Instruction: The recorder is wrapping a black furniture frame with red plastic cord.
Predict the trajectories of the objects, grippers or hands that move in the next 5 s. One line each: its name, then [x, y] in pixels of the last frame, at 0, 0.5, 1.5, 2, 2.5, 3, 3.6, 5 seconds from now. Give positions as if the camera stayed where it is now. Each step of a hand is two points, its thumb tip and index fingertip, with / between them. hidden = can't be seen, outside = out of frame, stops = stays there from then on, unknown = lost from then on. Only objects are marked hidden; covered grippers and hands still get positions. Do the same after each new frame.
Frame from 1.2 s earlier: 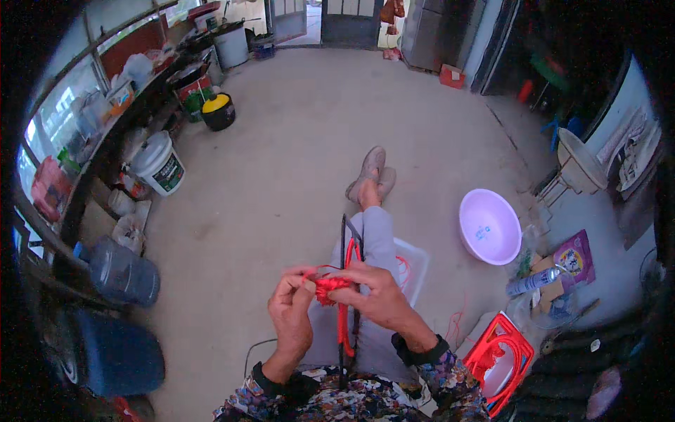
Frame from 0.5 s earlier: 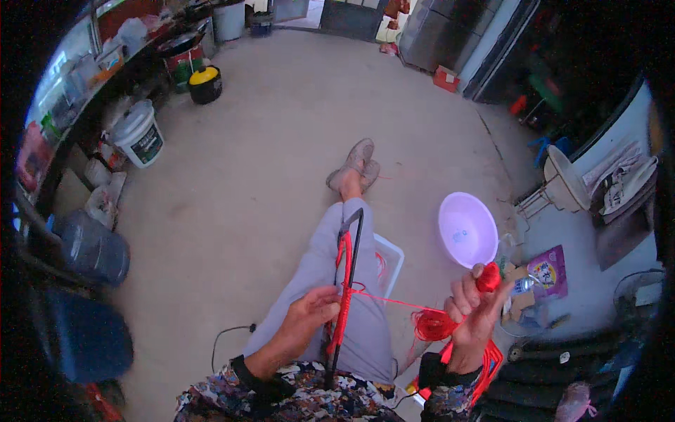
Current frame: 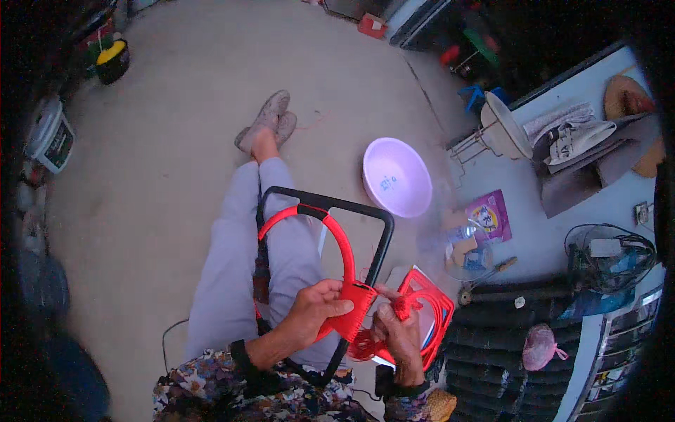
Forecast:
bundle of red plastic cord: [388, 325] [394, 305] [398, 307] [398, 309] [398, 310] [396, 310] [397, 308] [399, 313]
left hand: [349, 304]/[351, 289] [347, 291]/[353, 285] stops

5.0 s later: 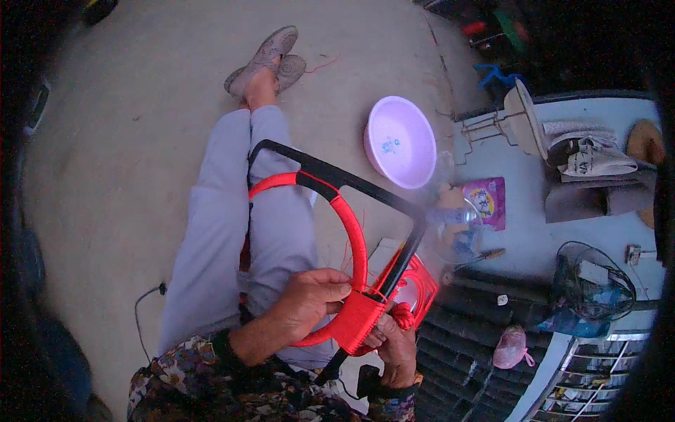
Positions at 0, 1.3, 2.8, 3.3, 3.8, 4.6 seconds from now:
black frame with red-wrapped ring: [359, 260] [358, 259] [351, 262] [348, 255] [347, 253] [344, 251]
bundle of red plastic cord: [401, 318] [421, 316] [418, 341] [410, 334] [404, 332] [389, 313]
left hand: [346, 284]/[353, 283] [341, 287]/[348, 286] [362, 288]/[369, 295] [337, 275]/[355, 285] [333, 280]/[349, 284] [328, 284]/[339, 279]
right hand: [384, 316]/[381, 308] [432, 301]/[427, 303] [432, 319]/[426, 320] [431, 315]/[426, 318] [425, 310]/[421, 312] [353, 311]/[368, 294]

